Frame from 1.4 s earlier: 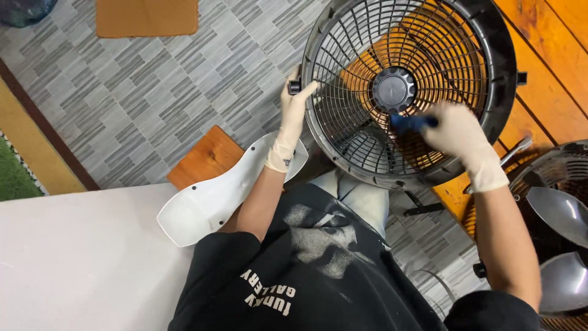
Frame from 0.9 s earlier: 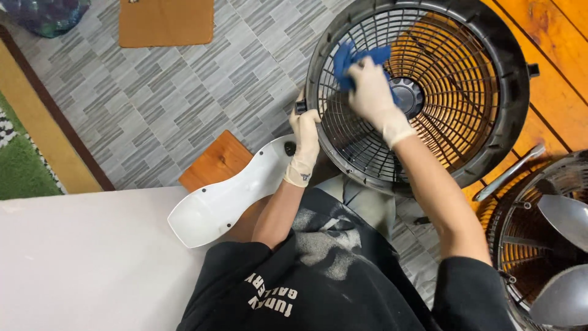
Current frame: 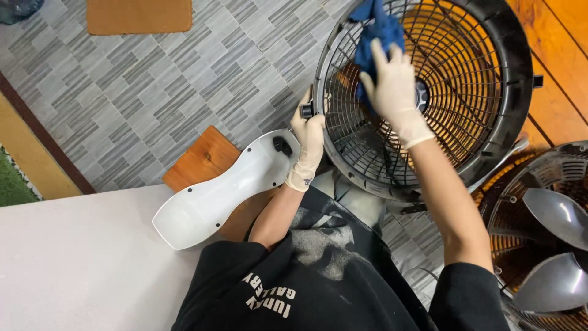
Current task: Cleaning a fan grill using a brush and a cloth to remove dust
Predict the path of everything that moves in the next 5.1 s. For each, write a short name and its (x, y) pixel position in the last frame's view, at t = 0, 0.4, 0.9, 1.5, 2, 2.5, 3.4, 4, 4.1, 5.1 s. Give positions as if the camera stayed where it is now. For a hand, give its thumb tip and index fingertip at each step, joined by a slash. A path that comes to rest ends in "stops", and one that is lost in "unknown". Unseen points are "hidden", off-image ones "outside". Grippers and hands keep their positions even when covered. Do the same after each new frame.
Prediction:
round black fan grill: (415, 94) (420, 96) (421, 94) (422, 94) (421, 94) (424, 98) (439, 93) (434, 96) (436, 89) (439, 93)
blue cloth: (379, 41) (375, 102) (376, 85) (350, 113) (414, 119) (383, 134) (366, 99) (358, 98) (379, 94) (371, 107)
left hand: (324, 123)/(311, 89) (328, 117)/(315, 81) (330, 119)/(319, 83) (331, 117)/(319, 84) (329, 114)/(313, 101) (335, 62)/(332, 60) (333, 87)/(333, 84) (327, 93)/(325, 83) (327, 94)/(329, 88) (321, 99)/(328, 108)
right hand: (362, 78)/(372, 45) (368, 128)/(366, 114) (369, 109)/(366, 97) (351, 142)/(346, 131) (409, 148)/(421, 117) (378, 153)/(371, 138) (345, 117)/(350, 102) (341, 115)/(342, 97) (371, 117)/(373, 103) (344, 112)/(346, 98)

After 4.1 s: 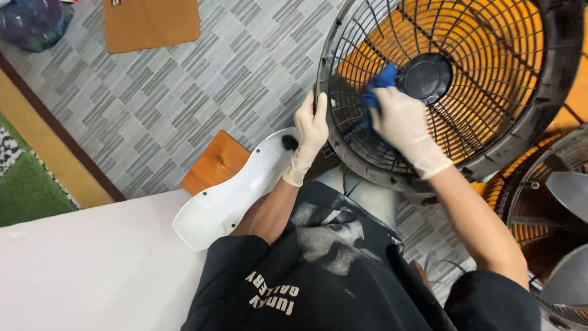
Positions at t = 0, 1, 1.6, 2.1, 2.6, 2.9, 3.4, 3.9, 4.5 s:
round black fan grill: (435, 78) (439, 82) (433, 68) (436, 77) (426, 77) (431, 77) (425, 83) (405, 87) (412, 94)
blue cloth: (379, 88) (372, 103) (384, 80) (365, 83) (357, 98) (380, 51) (404, 148) (467, 136) (330, 110)
left hand: (322, 95)/(325, 89) (318, 101)/(327, 108) (317, 106)/(313, 92) (316, 110)/(311, 94) (314, 105)/(308, 91) (318, 111)/(316, 95) (321, 120)/(320, 110) (296, 79)/(284, 68) (307, 101)/(310, 92)
right hand: (373, 113)/(374, 98) (344, 110)/(344, 97) (382, 79)/(388, 69) (344, 81)/(346, 67) (330, 120)/(333, 109) (383, 40)/(391, 33) (390, 175)/(391, 160) (439, 164)/(441, 147) (328, 107)/(325, 92)

